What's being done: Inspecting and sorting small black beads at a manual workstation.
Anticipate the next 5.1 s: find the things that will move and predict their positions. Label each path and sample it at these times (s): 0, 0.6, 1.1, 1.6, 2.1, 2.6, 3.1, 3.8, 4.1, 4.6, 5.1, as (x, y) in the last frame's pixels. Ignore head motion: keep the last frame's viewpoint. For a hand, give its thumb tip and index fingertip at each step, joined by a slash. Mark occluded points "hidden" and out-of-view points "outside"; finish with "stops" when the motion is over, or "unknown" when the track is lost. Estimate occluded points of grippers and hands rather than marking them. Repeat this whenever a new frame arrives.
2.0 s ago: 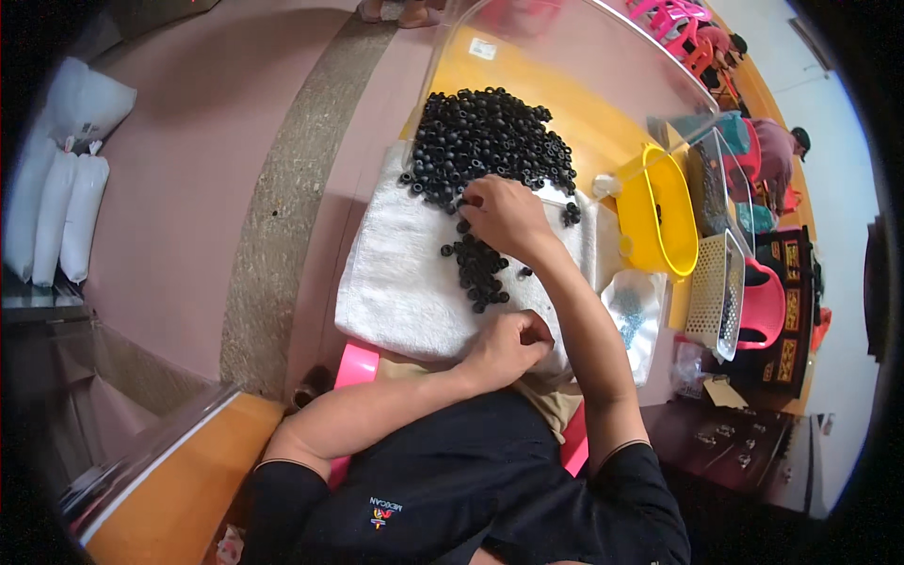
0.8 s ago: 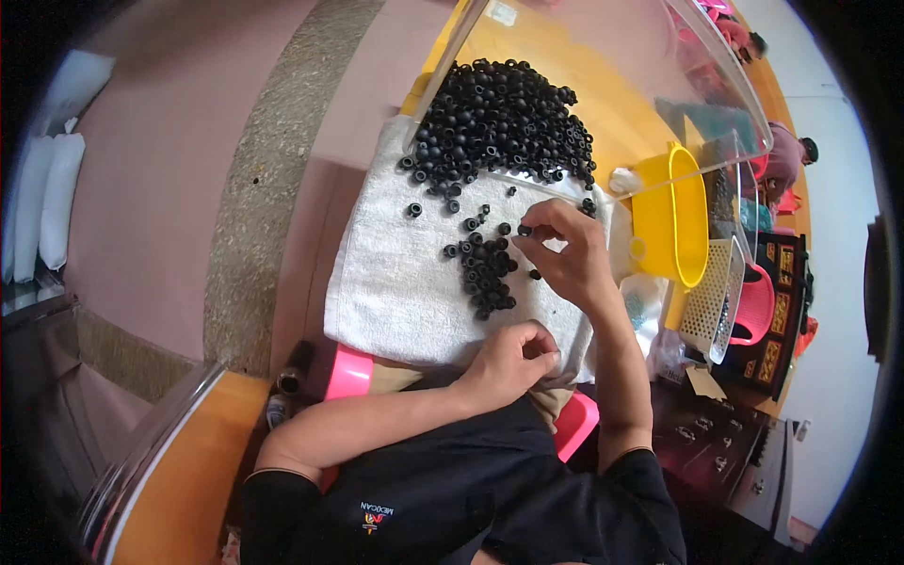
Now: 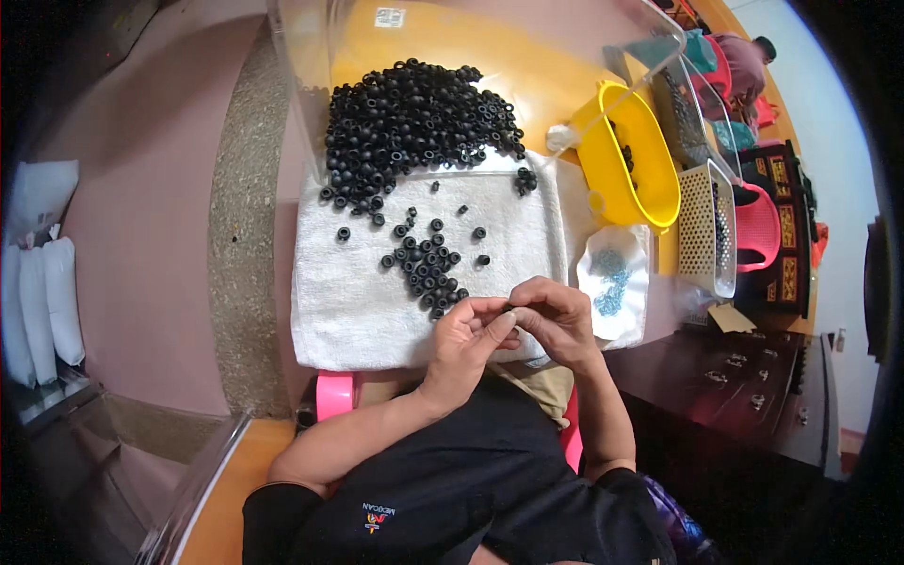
black ring bead: (508, 308) (508, 314) (510, 317) (514, 324) stops
left hand: (507, 317)/(506, 304) (508, 321)/(504, 310) (506, 327)/(502, 307) (512, 328)/(510, 316) stops
right hand: (515, 312)/(511, 303) (513, 333)/(515, 308) (516, 339)/(522, 325) (550, 334)/(557, 323) (604, 283)/(602, 276) (613, 282)/(610, 274) (606, 285)/(604, 278) (595, 290)/(592, 287) (595, 289)/(592, 284) (593, 288)/(594, 284) (596, 285)/(591, 276)

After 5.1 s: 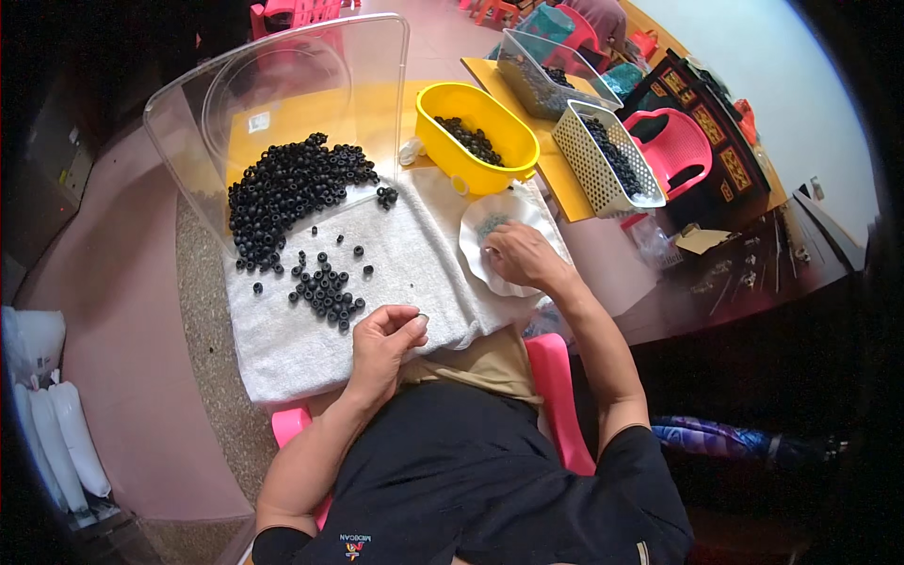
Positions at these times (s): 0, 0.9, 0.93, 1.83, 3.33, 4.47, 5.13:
black ring bead: (422, 315) (440, 318) (440, 318) (433, 317) (419, 306) (407, 298) (410, 302)
small black plug: (314, 230) (314, 230) (314, 230) (314, 230) (311, 232) (356, 229) (393, 286)
left hand: (420, 320)/(417, 314) (434, 326)/(435, 318) (433, 326)/(435, 318) (429, 327)/(430, 320) (413, 309)/(411, 304) (406, 303)/(404, 296) (411, 310)/(410, 299)
right hand: (499, 255)/(492, 250) (447, 321)/(444, 315) (447, 321)/(445, 316) (437, 317)/(437, 316) (336, 228)/(329, 228) (366, 234)/(364, 231) (405, 288)/(401, 285)

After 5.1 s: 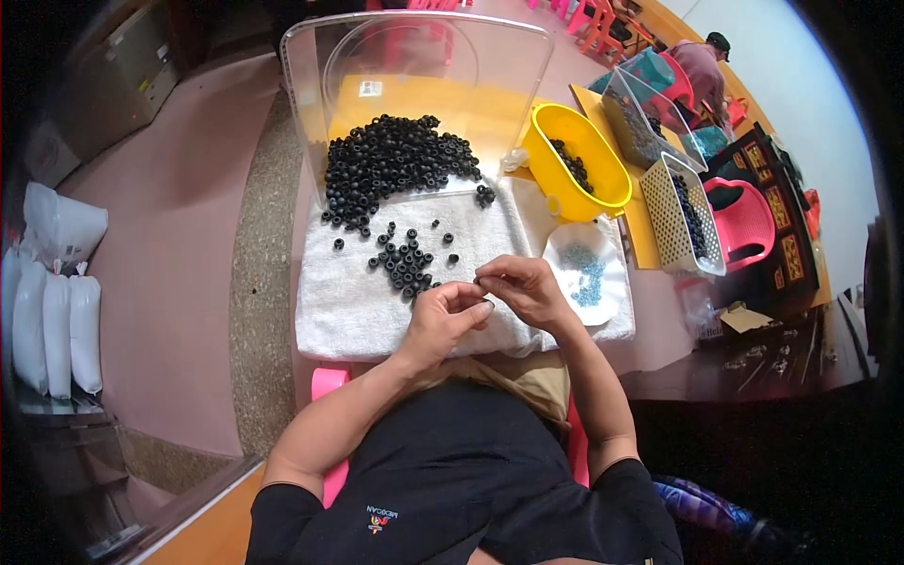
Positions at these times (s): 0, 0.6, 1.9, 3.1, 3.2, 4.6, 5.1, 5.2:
small black plug: (477, 280) (485, 290) (492, 304) hidden hidden hidden hidden hidden
black ring bead: (448, 237) (448, 237) (448, 237) (448, 237) (448, 237) (478, 293) (492, 310) (493, 311)
right hand: (485, 285)/(481, 281) (494, 295)/(492, 290) (497, 312)/(495, 296) (591, 187)/(595, 173) (581, 189)/(584, 174) (487, 307)/(482, 287) (491, 323)/(487, 298) (504, 319)/(502, 296)

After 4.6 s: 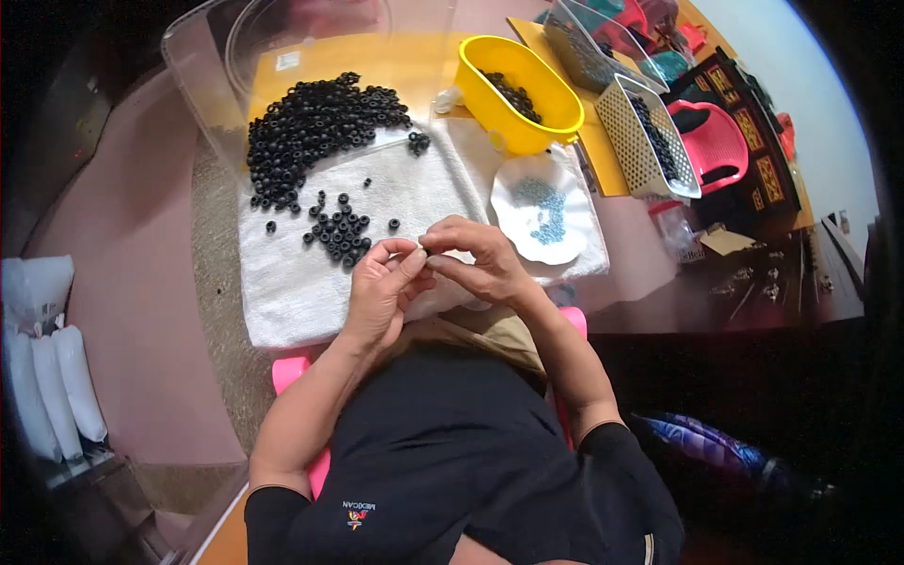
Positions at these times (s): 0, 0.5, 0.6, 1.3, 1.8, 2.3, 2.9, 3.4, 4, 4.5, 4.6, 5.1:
black ring bead: (422, 250) (442, 266) (444, 266) (443, 265) (448, 268) (450, 268) (440, 259) (430, 251) (427, 245) (427, 248) stops
left hand: (418, 253)/(414, 248) (429, 265)/(424, 251) (431, 268)/(425, 253) (436, 271)/(430, 261) (442, 276)/(443, 266) (443, 275)/(443, 267) (436, 266)/(437, 259) (420, 253)/(421, 246) (420, 252)/(420, 245) (420, 254)/(418, 248) stops
right hand: (435, 263)/(424, 242) (443, 279)/(431, 254) (458, 273)/(448, 249) (535, 218)/(529, 212) (457, 274)/(453, 268) (459, 270)/(458, 270) (446, 265)/(443, 263) (438, 268)/(430, 248) (438, 249)/(431, 241) (434, 265)/(429, 243) (438, 264)/(430, 243) (384, 186)/(374, 185)

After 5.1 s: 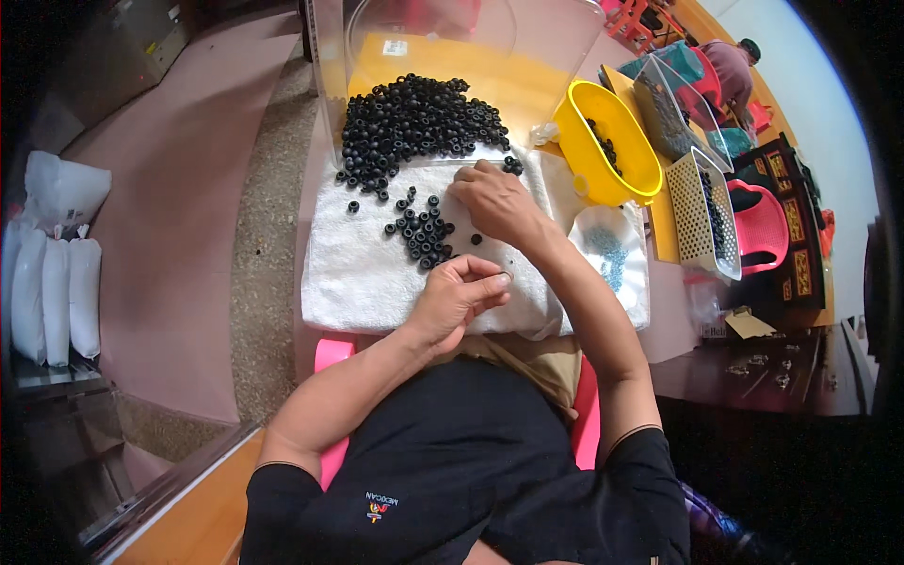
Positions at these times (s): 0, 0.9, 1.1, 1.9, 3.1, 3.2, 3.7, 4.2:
small black plug: (467, 206) (487, 241) (494, 244) (508, 269) (504, 267) (506, 267) (517, 271) hidden
right hand: (469, 198)/(460, 194) (498, 256)/(490, 242) (498, 254)/(491, 243) (516, 274)/(514, 270) (505, 285)/(513, 260) (503, 283)/(513, 259) (520, 279)/(526, 257) (621, 159)/(625, 146)

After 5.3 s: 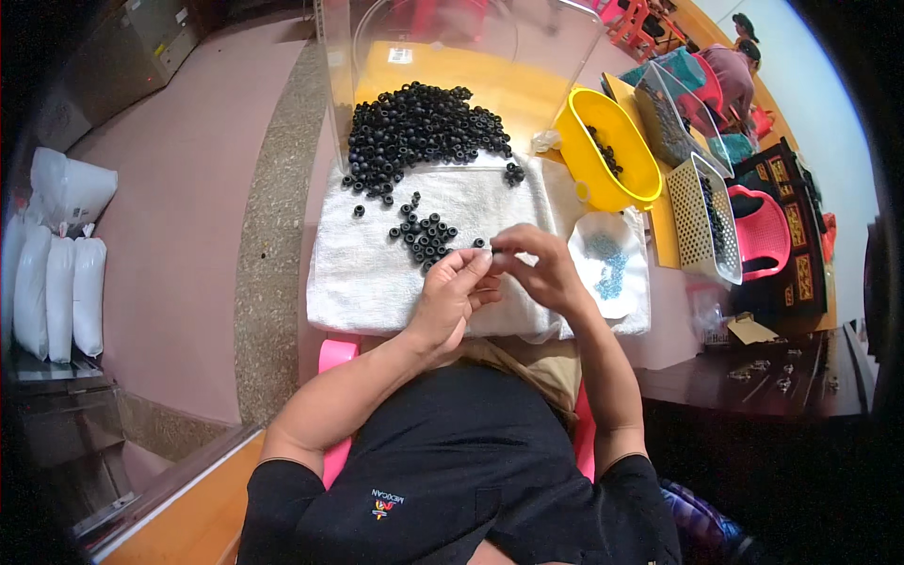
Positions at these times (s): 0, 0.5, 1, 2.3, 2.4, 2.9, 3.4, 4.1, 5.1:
black ring bead: (494, 250) (511, 281) (514, 285) (510, 277) (508, 277) (503, 270) (501, 272) hidden (513, 287)
left hand: (486, 258)/(493, 262) (500, 279)/(497, 267) (501, 285)/(499, 274) (500, 282)/(502, 276) (498, 282)/(500, 276) (492, 272)/(493, 265) (493, 274)/(493, 267) unknown
right hand: (500, 259)/(496, 242) (510, 293)/(508, 262) (515, 296)/(514, 277) (517, 289)/(519, 285) (516, 289)/(517, 286) (516, 281)/(517, 276) (523, 230)/(517, 223) (590, 263)/(589, 259) (592, 262)/(591, 262)

